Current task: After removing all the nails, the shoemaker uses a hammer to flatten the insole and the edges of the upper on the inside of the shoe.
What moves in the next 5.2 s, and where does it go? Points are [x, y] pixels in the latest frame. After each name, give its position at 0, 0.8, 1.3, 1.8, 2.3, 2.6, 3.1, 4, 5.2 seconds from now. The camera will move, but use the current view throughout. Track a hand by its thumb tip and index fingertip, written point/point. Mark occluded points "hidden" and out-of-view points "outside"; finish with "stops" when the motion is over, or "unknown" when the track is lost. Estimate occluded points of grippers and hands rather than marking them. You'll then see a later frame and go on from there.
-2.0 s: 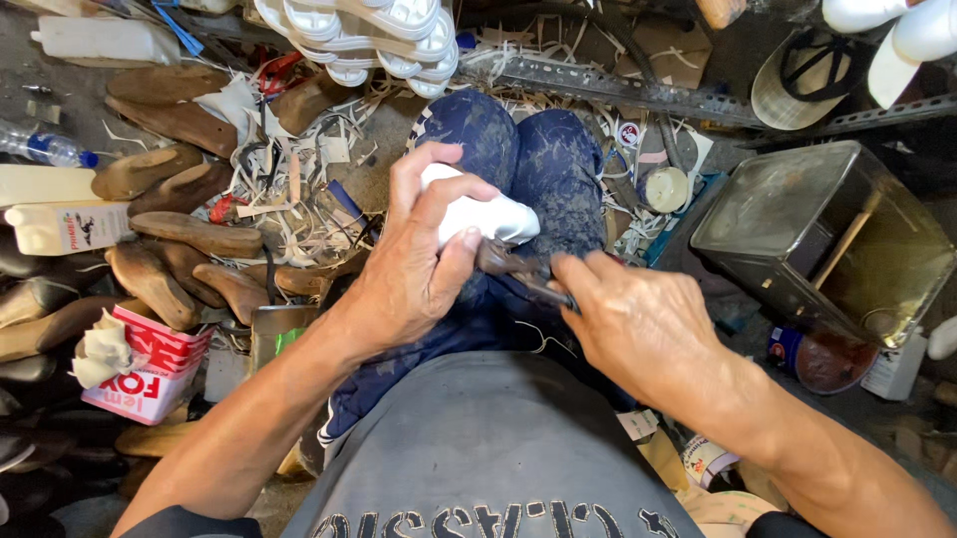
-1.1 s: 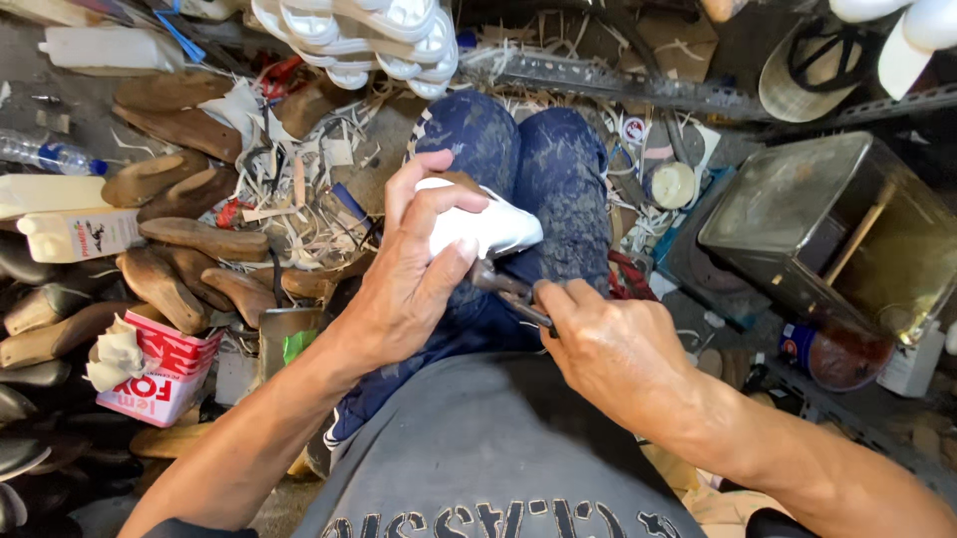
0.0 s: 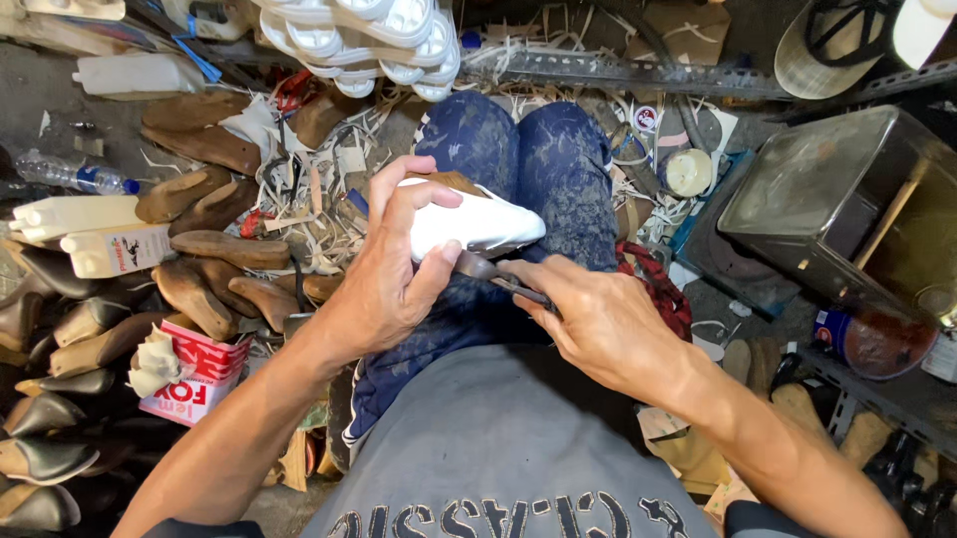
white shoe on a wooden last: [470, 218] [472, 212] [469, 206] [479, 206] [464, 203] [512, 197] [514, 193] [518, 182] [559, 185]
metal pincers: [508, 282] [578, 347] stops
cobbler's hammer with wooden handle: outside outside outside [577, 156] [609, 144] [587, 164] [554, 186] [579, 191] [515, 203]
left hand: [451, 250]/[455, 204] [474, 240]/[472, 193] [487, 212]/[481, 157] [487, 209]/[480, 151] [451, 203]/[441, 146] [480, 194]/[475, 159] [522, 201]/[484, 155] [521, 196]/[483, 159] [517, 215]/[480, 163]
right hand: [522, 311]/[502, 273] [591, 302]/[598, 279] outside [545, 193]/[543, 194] [582, 176]/[562, 209] [572, 198]/[557, 204] [528, 193]/[523, 212] [515, 193]/[523, 185] [507, 205]/[512, 201]

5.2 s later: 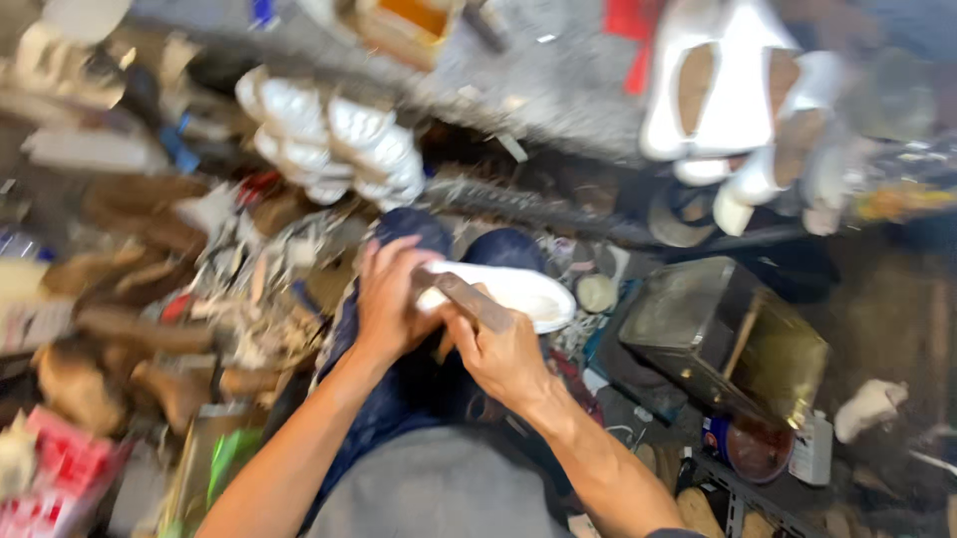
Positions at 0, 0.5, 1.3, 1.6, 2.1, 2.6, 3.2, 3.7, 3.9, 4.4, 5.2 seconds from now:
white shoe on a wooden last: [498, 294] [484, 382] [473, 301] [468, 297] [465, 303] [476, 299] [469, 298] [432, 280] [417, 282] [431, 305] [434, 311]
cobbler's hammer with wooden handle: [471, 303] [634, 291] [463, 362] [565, 365] [559, 265] [548, 369] [577, 282] [557, 85] [567, 112] stops
left hand: [463, 317]/[435, 273] [442, 419]/[434, 368] [429, 339]/[371, 250] [474, 335]/[458, 280] [479, 329]/[466, 293] [483, 315]/[467, 280] [485, 347]/[481, 314] [419, 301]/[426, 269] [376, 252]/[429, 242] [368, 274]/[449, 273] [374, 273]/[464, 270]
right hand: [463, 306]/[465, 304] [621, 308]/[614, 330] [443, 368]/[431, 341] [524, 365]/[524, 344] [541, 279]/[548, 286] [524, 369]/[534, 364] [562, 292]/[560, 282] [555, 122]/[571, 98] [531, 204]/[533, 188] [522, 267]/[523, 260] [522, 266]/[521, 257]

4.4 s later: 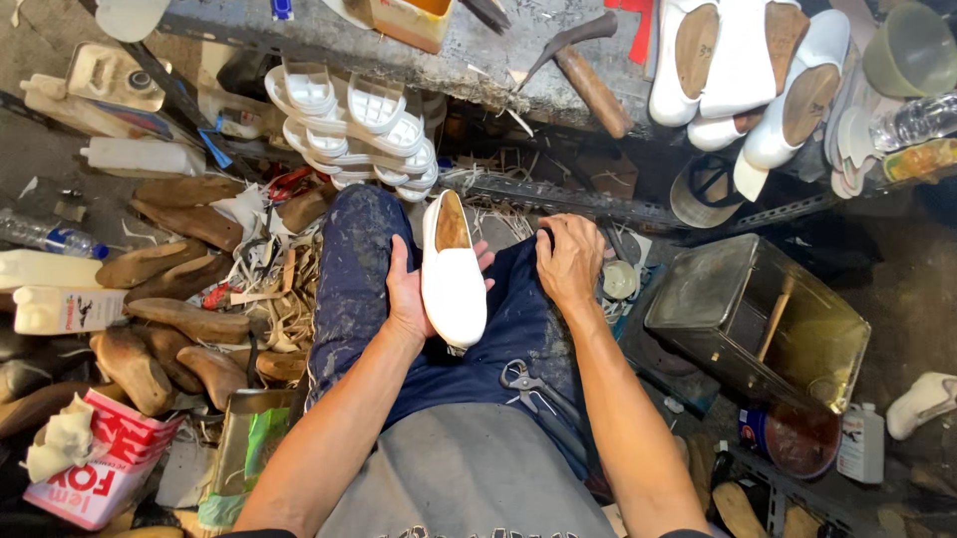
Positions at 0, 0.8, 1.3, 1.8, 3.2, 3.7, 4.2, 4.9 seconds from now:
white shoe on a wooden last: [452, 272] [454, 276] [460, 277] [462, 300] [504, 295] [503, 346] [417, 232] [439, 199]
metal pincers: [538, 398] [538, 398] [538, 398] [538, 398] hidden hidden hidden [483, 320]
left hand: [391, 240]/[470, 242] [396, 238]/[484, 237] [409, 242]/[486, 242] [434, 268]/[484, 265] [484, 289]/[480, 225] [502, 326]/[494, 263] [420, 227]/[392, 143] [427, 167]/[447, 138]
right hand: [542, 237]/[542, 231] [542, 236]/[541, 228] [541, 233]/[541, 227] [541, 231]/[540, 225] [532, 312]/[490, 312] [522, 354]/[465, 368] [557, 369]/[562, 364] [487, 328]/[464, 320]

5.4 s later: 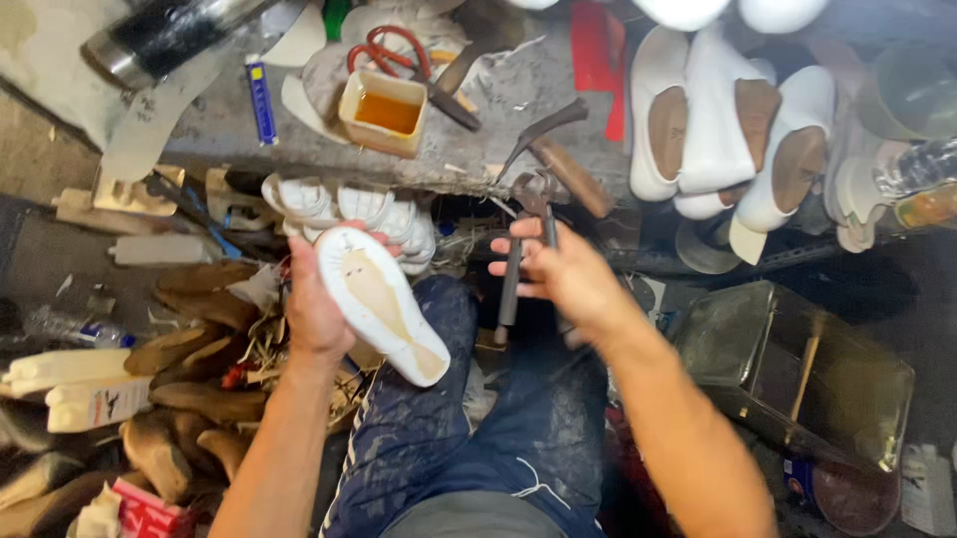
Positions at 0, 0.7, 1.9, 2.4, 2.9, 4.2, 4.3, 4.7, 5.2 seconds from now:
white shoe on a wooden last: [380, 305] [420, 316] [392, 309] [421, 368] [633, 391] hidden hidden hidden hidden
metal pincers: [532, 239] [497, 365] [515, 208] [574, 102] stops
white shoe on a wooden last: [724, 117] [724, 117] [724, 117] [724, 117] [724, 117] [724, 117] [724, 117] [744, 131] [479, 519]
left hand: [291, 247]/[366, 228] [382, 296]/[447, 270] [324, 233]/[417, 232] [283, 310]/[377, 285] [494, 368]/[500, 357] outside [210, 10]/outside [416, 331]/[419, 287] [470, 462]/[544, 441]
right hand: [529, 270]/[517, 236] [503, 394]/[492, 389] [511, 253]/[509, 244] [501, 305]/[462, 296] [681, 459]/[615, 433] [629, 321]/[638, 294] [723, 231]/[767, 212] [775, 148]/[771, 151] [607, 447]/[617, 395]

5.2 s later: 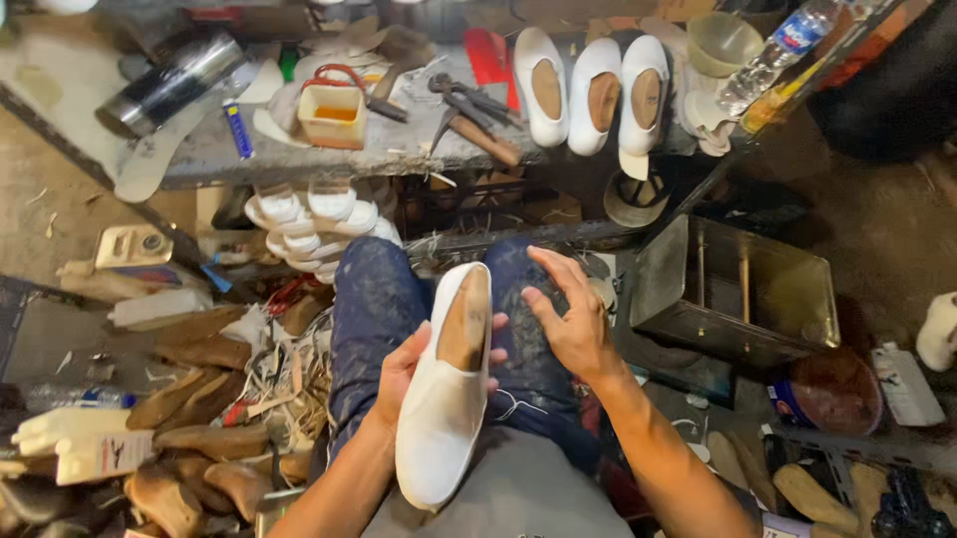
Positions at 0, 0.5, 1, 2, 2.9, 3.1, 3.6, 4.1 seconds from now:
white shoe on a wooden last: [447, 383] [379, 337] [412, 322] [418, 271] [427, 283] [416, 284] [410, 282] [403, 277]
left hand: [430, 333]/[488, 316] [324, 318]/[386, 281] [363, 293]/[425, 258] [368, 241]/[426, 225] [375, 259]/[438, 242] [362, 259]/[425, 241] [359, 258]/[423, 237] [360, 259]/[418, 238]
right hand: [532, 297]/[531, 260] [535, 332]/[554, 292] [570, 308]/[594, 272] [476, 380]/[481, 383] [442, 379]/[454, 375] [435, 370]/[445, 366] [405, 348]/[412, 345] [402, 341]/[406, 337]

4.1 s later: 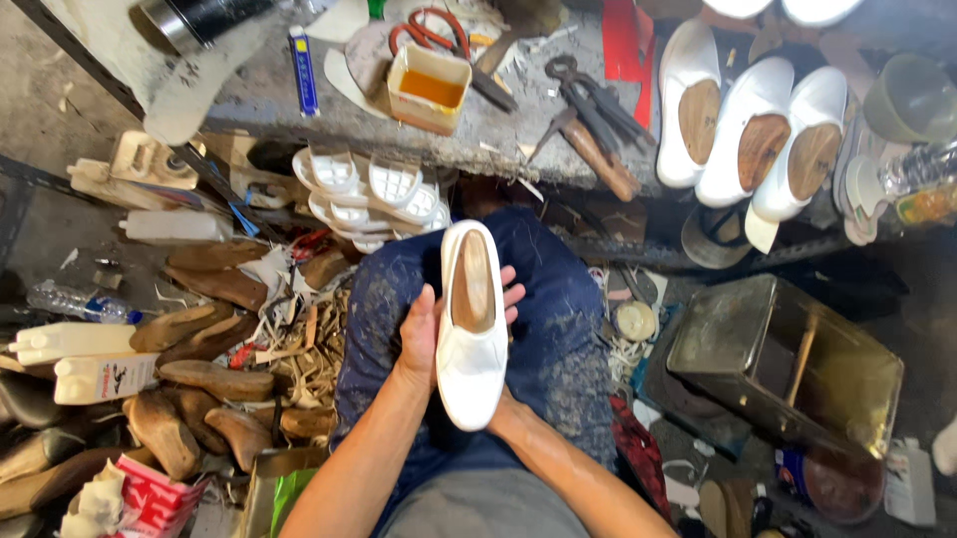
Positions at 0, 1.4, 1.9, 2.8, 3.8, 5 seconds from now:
metal pincers: [592, 99] [592, 99] [592, 99] [588, 94] [677, 434] [648, 422]
white shoe on a wooden last: [471, 324] [536, 392] [539, 477] [502, 374] [544, 378] [507, 386]
left hand: [425, 293]/[493, 272] [483, 387]/[555, 403] [568, 503]/[562, 404] [517, 360]/[496, 294] [564, 415]/[580, 339] [537, 418]/[552, 338]
right hand: [444, 369]/[447, 360] [535, 434]/[564, 381] [551, 461]/[554, 403] [582, 127]/[613, 119] [703, 484]/[668, 473] [679, 468]/[635, 455]

